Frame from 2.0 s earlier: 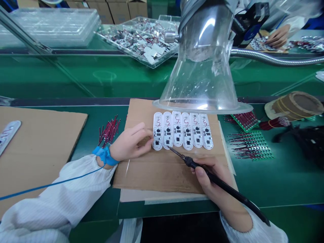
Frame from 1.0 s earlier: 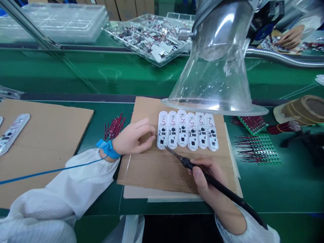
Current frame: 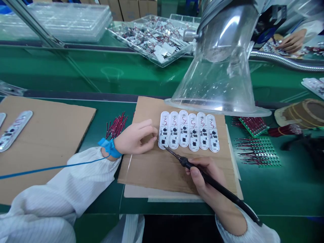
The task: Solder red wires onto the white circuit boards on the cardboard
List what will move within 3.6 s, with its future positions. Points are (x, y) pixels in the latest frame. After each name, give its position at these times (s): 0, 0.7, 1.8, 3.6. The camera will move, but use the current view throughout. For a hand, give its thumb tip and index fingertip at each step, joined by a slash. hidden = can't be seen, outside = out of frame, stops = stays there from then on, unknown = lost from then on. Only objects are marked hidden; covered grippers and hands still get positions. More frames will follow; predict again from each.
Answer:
black soldering iron: (204, 175) (202, 175) (266, 174) outside
brown cardboard sheet: (178, 151) (178, 151) (175, 137) (167, 152)
white oval circuit board: (164, 130) (164, 130) (164, 118) hidden
white oval circuit board: (174, 130) (174, 130) (176, 118) hidden
white oval circuit board: (184, 129) (184, 129) (188, 117) hidden
white oval circuit board: (193, 132) (193, 132) (197, 120) hidden
white oval circuit board: (203, 131) (203, 131) (209, 119) hidden
white oval circuit board: (213, 133) (213, 133) (222, 121) hidden
left hand: (154, 136)/(156, 139) (153, 138)/(155, 140) (126, 124)/(126, 129) (113, 119)/(109, 121)
right hand: (189, 167)/(189, 163) (186, 168)/(186, 163) (244, 155)/(247, 148) outside/(321, 149)

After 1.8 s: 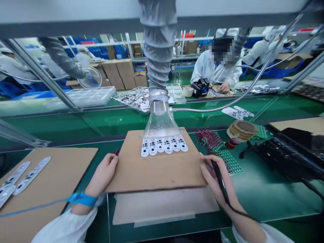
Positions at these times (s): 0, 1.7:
black soldering iron: (219, 175) (252, 166)
brown cardboard sheet: (156, 161) (155, 179)
left hand: (118, 155)/(118, 160) (108, 153)/(105, 156)
right hand: (202, 164)/(204, 159) (236, 155)/(237, 150)

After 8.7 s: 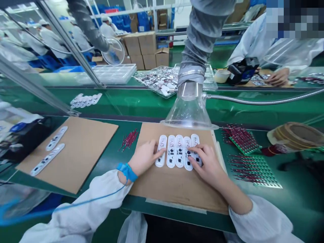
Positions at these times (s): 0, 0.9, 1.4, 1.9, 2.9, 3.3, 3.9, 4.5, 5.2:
thin solder wire: hidden hidden hidden hidden hidden hidden (189, 171) (194, 166) (167, 144)
white oval circuit board: (57, 138) (57, 138) (57, 138) (88, 141) (153, 148) (155, 152) (158, 152) stops
white oval circuit board: (48, 159) (58, 151) (161, 152) stops
white oval circuit board: (161, 151) (168, 154) stops
white oval circuit board: (188, 153) (188, 153) (189, 152) (188, 151) (192, 155) (194, 156) stops
white oval circuit board: (196, 149) (197, 148) (197, 148) (197, 148) (201, 153) (202, 156) (204, 159) stops
left hand: (161, 146)/(156, 148) (68, 153)/(60, 162) (134, 138)/(128, 146) unknown

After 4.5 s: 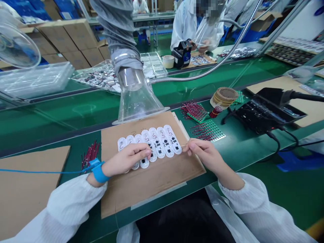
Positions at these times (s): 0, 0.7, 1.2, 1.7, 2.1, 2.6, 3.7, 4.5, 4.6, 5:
black soldering iron: hidden (294, 95) (211, 134) (203, 139) (200, 139) (199, 139) (194, 139) (190, 140) (190, 139) (187, 141)
thin solder wire: (165, 150) (136, 141) (137, 144) (139, 143) (141, 144) (140, 143) (136, 141) stops
left hand: (150, 149)/(147, 159) (138, 142)/(138, 143) (140, 142)/(140, 145) (141, 142)/(141, 145) (143, 143)/(141, 148) (141, 142)/(140, 146) (137, 140)/(137, 142) stops

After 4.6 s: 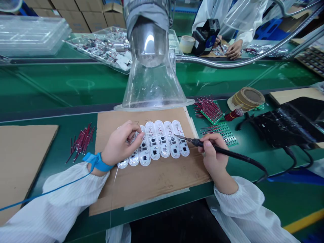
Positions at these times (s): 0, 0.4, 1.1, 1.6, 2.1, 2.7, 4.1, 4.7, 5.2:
black soldering iron: (210, 146) (204, 146) (212, 147) (196, 144) (194, 144) (190, 145) (182, 147) (178, 149) (177, 147)
thin solder wire: (139, 133) (139, 133) (135, 132) (133, 133) (134, 132) (132, 133) (126, 133) (121, 133) (114, 137)
left hand: (140, 133)/(140, 135) (140, 133)/(140, 136) (136, 132)/(136, 135) (134, 132)/(135, 135) (135, 133)/(135, 136) (134, 132)/(134, 136) (128, 132)/(127, 136) (122, 132)/(123, 135) (117, 138)/(115, 139)
right hand: (204, 140)/(200, 142) (196, 141)/(195, 142) (206, 139)/(201, 142) (190, 137)/(188, 139) (188, 137)/(187, 139) (185, 139)/(184, 141) (177, 142)/(178, 141) (172, 144)/(173, 143) (177, 139)/(176, 141)

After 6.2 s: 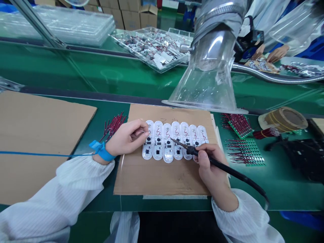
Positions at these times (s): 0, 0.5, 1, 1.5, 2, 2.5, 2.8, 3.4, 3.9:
black soldering iron: (207, 157) (200, 158) (196, 154) (192, 154) (191, 153) (188, 154) (187, 150) (182, 151) (181, 149)
thin solder wire: (145, 132) (145, 133) (139, 129) (142, 130) (140, 130) (138, 129) (134, 127) (137, 129) (134, 128)
left hand: (146, 133)/(146, 135) (148, 134)/(147, 136) (141, 129)/(140, 132) (143, 131)/(143, 133) (141, 130)/(140, 132) (139, 129)/(138, 131) (135, 128)/(134, 130) (138, 129)/(136, 132) (135, 128)/(134, 131)
right hand: (197, 150)/(195, 150) (189, 150)/(190, 151) (185, 147)/(186, 147) (180, 146)/(181, 147) (179, 146)/(180, 146) (176, 147)/(177, 148) (175, 144)/(176, 144) (169, 145)/(171, 145) (169, 144)/(170, 142)

